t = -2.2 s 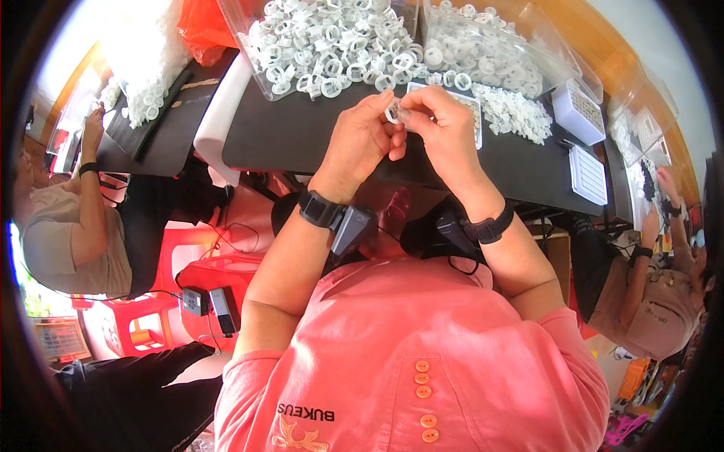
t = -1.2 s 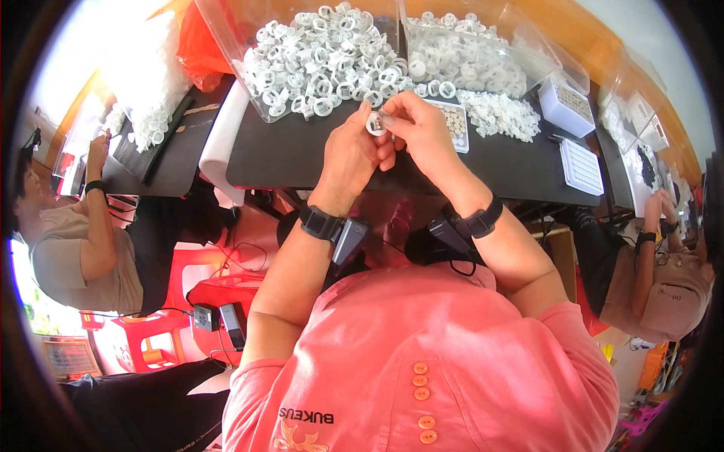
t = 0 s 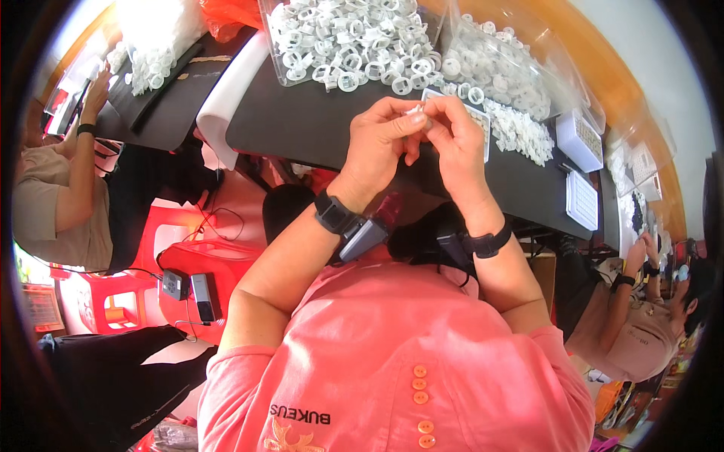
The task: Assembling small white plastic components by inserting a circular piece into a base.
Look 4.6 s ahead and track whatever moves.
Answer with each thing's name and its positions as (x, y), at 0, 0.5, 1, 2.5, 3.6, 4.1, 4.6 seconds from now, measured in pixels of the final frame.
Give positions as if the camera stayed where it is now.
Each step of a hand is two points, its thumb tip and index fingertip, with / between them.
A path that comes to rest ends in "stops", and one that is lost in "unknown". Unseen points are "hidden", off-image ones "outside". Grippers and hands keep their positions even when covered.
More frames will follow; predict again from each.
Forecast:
white plastic ring base: (415, 111) (421, 120) (420, 120) (403, 114) (373, 116) stops
left hand: (417, 113)/(423, 109) (430, 127)/(428, 113) (426, 127)/(425, 114) (388, 99)/(416, 104) (378, 123)/(373, 103) (379, 129)/(375, 112) (380, 127)/(375, 113)
right hand: (420, 120)/(424, 117) (432, 126)/(435, 124) (431, 128)/(435, 124) (445, 145)/(452, 142) (439, 151)/(447, 145) stops

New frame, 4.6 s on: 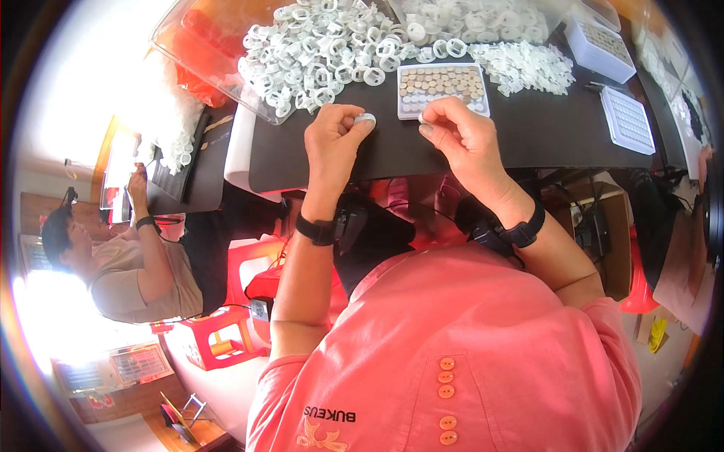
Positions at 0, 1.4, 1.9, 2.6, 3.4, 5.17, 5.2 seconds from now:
white plastic ring base: (364, 120) (345, 96) (327, 119) (346, 156) (303, 153) (323, 135) (329, 127)
small white plastic insert: (421, 116) (418, 122) (417, 123) (352, 142) (367, 110) hidden hidden
left hand: (370, 124)/(361, 113) (355, 101)/(344, 98) (312, 115)/(328, 112) (328, 158)/(339, 146) (286, 161)/(305, 153) (313, 132)/(323, 123) (314, 130)/(324, 121)
right hand: (425, 129)/(429, 121) (425, 133)/(428, 124) (422, 134)/(426, 125) (363, 176)/(361, 150) (376, 119)/(374, 110) unknown

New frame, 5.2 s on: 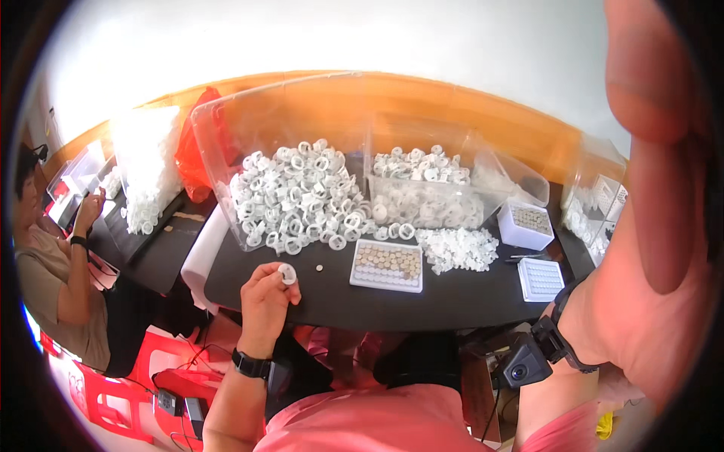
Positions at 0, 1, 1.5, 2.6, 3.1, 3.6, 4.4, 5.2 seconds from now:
white plastic ring base: (287, 273) (283, 272) (282, 273) (314, 274) (317, 274) hidden hidden (313, 279)
small round button cell: (319, 268) hidden hidden (331, 264) (345, 269) (356, 280) (348, 286) (344, 280)
left hand: (275, 272)/(284, 267) (271, 272)/(279, 266) (269, 273)/(278, 266) (301, 274)/(308, 266) (310, 270)/(312, 262) (328, 284)/(326, 274) (338, 282)/(338, 275) (319, 275)/(307, 265)
right hand: (608, 379)/(625, 79) (327, 260)/(325, 260) (325, 266)/(321, 262) (329, 272)/(334, 270) (345, 275)/(347, 275) (358, 286)/(359, 289) (354, 293)/(359, 287) (346, 284)/(351, 285)

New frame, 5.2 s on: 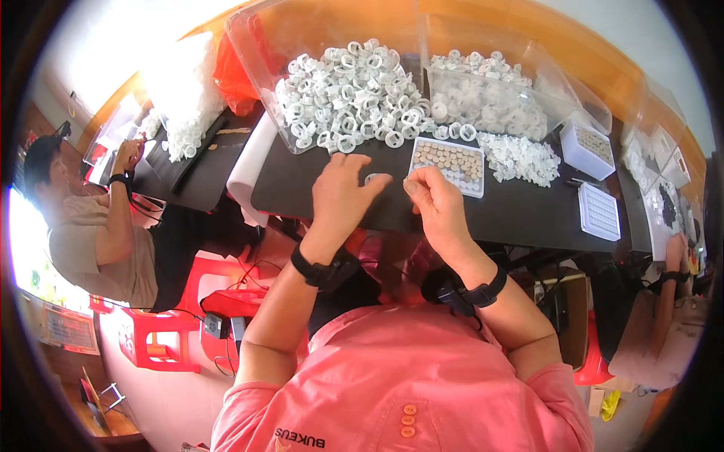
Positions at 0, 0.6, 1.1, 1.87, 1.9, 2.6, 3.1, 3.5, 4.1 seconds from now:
white plastic ring base: (372, 180) (370, 176) (385, 190) (388, 197) (387, 197) (379, 185) (360, 179) (332, 173) (333, 172)
left hand: (379, 176)/(366, 165) (355, 175)/(367, 166) (368, 180)/(381, 180) (377, 179)/(386, 182) (377, 179)/(386, 182) (362, 174)/(380, 179) (343, 169)/(360, 177) (314, 166)/(333, 172) (315, 167)/(333, 164)
right hand: (408, 185)/(413, 186) (403, 180)/(406, 186) (394, 188)/(395, 190) (391, 193)/(395, 191) (391, 193)/(395, 191) (386, 180)/(388, 180) (390, 180)/(385, 170) (380, 149)/(380, 136) (383, 156)/(379, 144)

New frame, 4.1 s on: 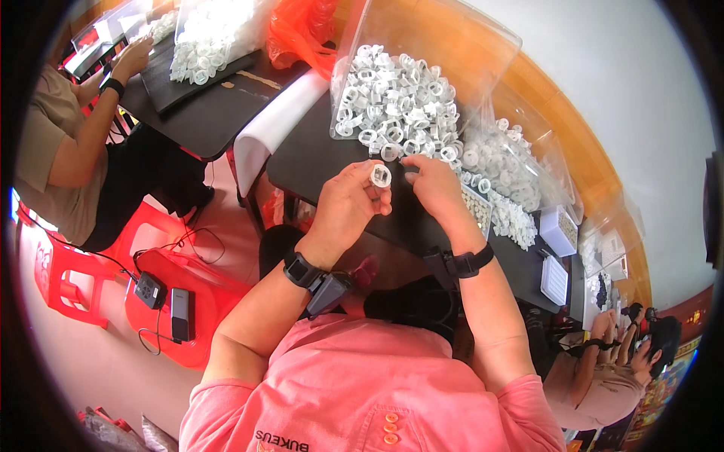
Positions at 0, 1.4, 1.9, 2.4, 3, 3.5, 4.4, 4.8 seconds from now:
white plastic ring base: (380, 175) (379, 175) (377, 174) (378, 174) (378, 174) (395, 186) (407, 195) (407, 196)
left hand: (364, 162)/(381, 168) (363, 163)/(378, 169) (363, 162)/(377, 169) (363, 161)/(378, 168) (365, 161)/(378, 169) (382, 171)/(394, 179) (397, 180)/(408, 187) (402, 181)/(409, 189)
right hand: (410, 176)/(408, 163) (402, 177)/(397, 166) (406, 205)/(405, 195) (401, 214)/(401, 208) (401, 227)/(403, 222) (412, 253)/(416, 246) (413, 195)/(413, 200) (412, 199)/(415, 201)

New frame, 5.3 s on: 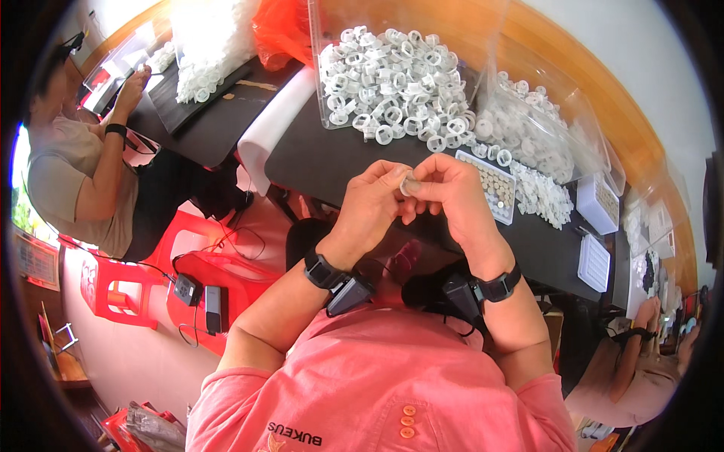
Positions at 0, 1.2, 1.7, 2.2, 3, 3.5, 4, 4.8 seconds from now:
white plastic ring base: (406, 184) (404, 181) (405, 183) (406, 187) (406, 190) (406, 190) (407, 190) (427, 220)
left hand: (399, 167)/(410, 173) (388, 165)/(405, 173) (391, 167)/(406, 172) (392, 169)/(406, 175) (396, 170)/(406, 177) (397, 169)/(408, 178) (396, 167)/(407, 180) (421, 189)/(424, 212)
right hand: (409, 182)/(416, 183) (405, 184)/(413, 184) (406, 181)/(413, 186) (409, 185)/(415, 188) (411, 189)/(416, 191) (408, 191)/(418, 189) (405, 191)/(413, 182) (430, 224)/(437, 214)

